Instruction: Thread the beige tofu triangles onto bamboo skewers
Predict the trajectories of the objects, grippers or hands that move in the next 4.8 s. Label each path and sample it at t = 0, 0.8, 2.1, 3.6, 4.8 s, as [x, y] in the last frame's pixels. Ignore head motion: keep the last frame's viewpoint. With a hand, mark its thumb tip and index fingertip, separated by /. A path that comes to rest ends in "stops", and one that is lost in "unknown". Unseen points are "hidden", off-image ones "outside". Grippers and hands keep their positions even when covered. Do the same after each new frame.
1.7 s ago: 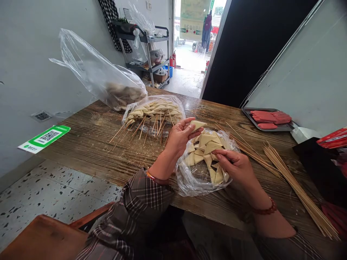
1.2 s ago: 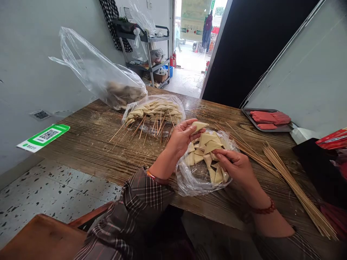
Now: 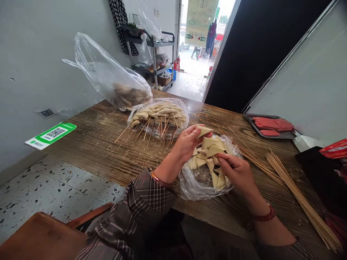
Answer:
beige tofu triangle: [205, 131] [206, 132] [209, 134] [222, 125] hidden
bamboo skewer with tofu triangles: [214, 149] [213, 148] [213, 148] [227, 142] [149, 112]
left hand: [204, 128]/[205, 127] [205, 129]/[207, 129] [207, 130]/[210, 130] [215, 145]/[214, 140] unknown
right hand: [219, 160]/[213, 157] [216, 158]/[211, 157] [215, 158]/[210, 158] [229, 152]/[227, 149] [152, 112]/[153, 115]

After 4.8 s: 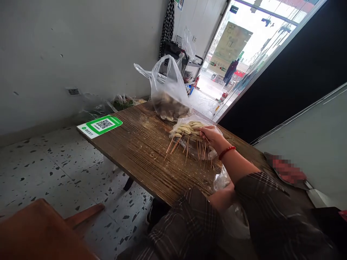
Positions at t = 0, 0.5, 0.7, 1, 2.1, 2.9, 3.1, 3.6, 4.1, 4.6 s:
clear plastic bag of loose tofu triangles: [230, 202] [230, 202] [230, 202] [230, 202] [230, 202] [230, 202] [230, 202] [230, 202] [238, 190] [246, 192]
right hand: [197, 128]/[197, 131] [193, 129]/[191, 131] [200, 128]/[197, 129] [246, 142]/[243, 141] [268, 179]/[266, 178] [267, 179]/[266, 181] [270, 174]/[266, 173] [255, 175]/[250, 175] [269, 168]/[266, 173] [284, 168]/[285, 176]

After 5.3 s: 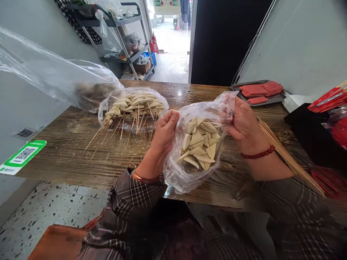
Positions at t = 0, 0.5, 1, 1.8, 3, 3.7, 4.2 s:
clear plastic bag of loose tofu triangles: [197, 144] [193, 152] [195, 150] [196, 152] [197, 148] [197, 146] [200, 142]
left hand: [182, 112]/[179, 122] [183, 113]/[177, 125] [194, 126]/[189, 127] [192, 121]/[189, 121] [192, 130]/[191, 120] [181, 126]/[185, 121] [196, 160]/[193, 136]
right hand: [222, 96]/[226, 105] [204, 128]/[206, 126] unknown

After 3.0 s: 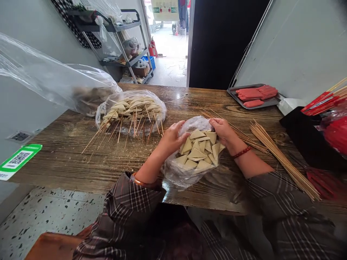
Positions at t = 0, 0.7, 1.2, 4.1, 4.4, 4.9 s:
clear plastic bag of loose tofu triangles: [195, 152] [194, 149] [194, 144] [189, 138] stops
left hand: [189, 134]/[188, 124] [178, 129]/[183, 124] [193, 163]/[190, 139] [173, 177]/[158, 161] [168, 175]/[153, 158] [153, 171]/[145, 154]
right hand: [206, 119]/[210, 126] [209, 122]/[205, 121] [209, 116]/[202, 119] unknown

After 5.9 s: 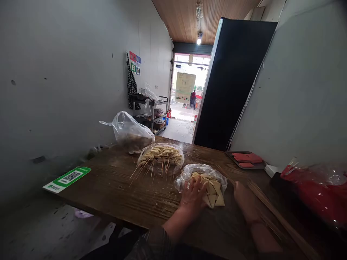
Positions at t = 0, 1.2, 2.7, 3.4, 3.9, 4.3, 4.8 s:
small bunch of bamboo skewers: [246, 198] [221, 180] [247, 190] stops
single bamboo skewer: hidden hidden [215, 174] [221, 182] [235, 183] stops
left hand: [207, 205]/[206, 183] [221, 173]/[219, 177] [206, 165]/[206, 168] [213, 171]/[213, 173] [201, 174]/[203, 175] [202, 181]/[203, 181] [207, 170]/[205, 170]
right hand: [236, 185]/[234, 187] [227, 185]/[226, 184] [239, 180]/[236, 176] [225, 187]/[223, 188] [237, 185]/[235, 184] [239, 183]/[237, 183] [240, 183]/[238, 183]

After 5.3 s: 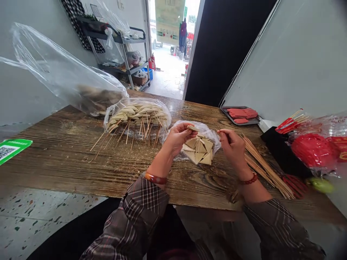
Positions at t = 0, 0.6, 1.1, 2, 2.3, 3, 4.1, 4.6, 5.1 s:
single bamboo skewer: [217, 131] [210, 132] [211, 135] [206, 137] [204, 138] stops
left hand: [196, 130]/[194, 127] [196, 131]/[192, 122] [199, 132]/[193, 125] [198, 134]/[195, 124] [201, 136]/[197, 127] [199, 134]/[194, 124] [193, 130]/[196, 128] [193, 130]/[196, 128] [199, 132]/[198, 128]
right hand: [222, 135]/[218, 134] [214, 140]/[209, 137] [215, 140]/[211, 140] [209, 144]/[202, 139] [206, 145]/[200, 139] stops

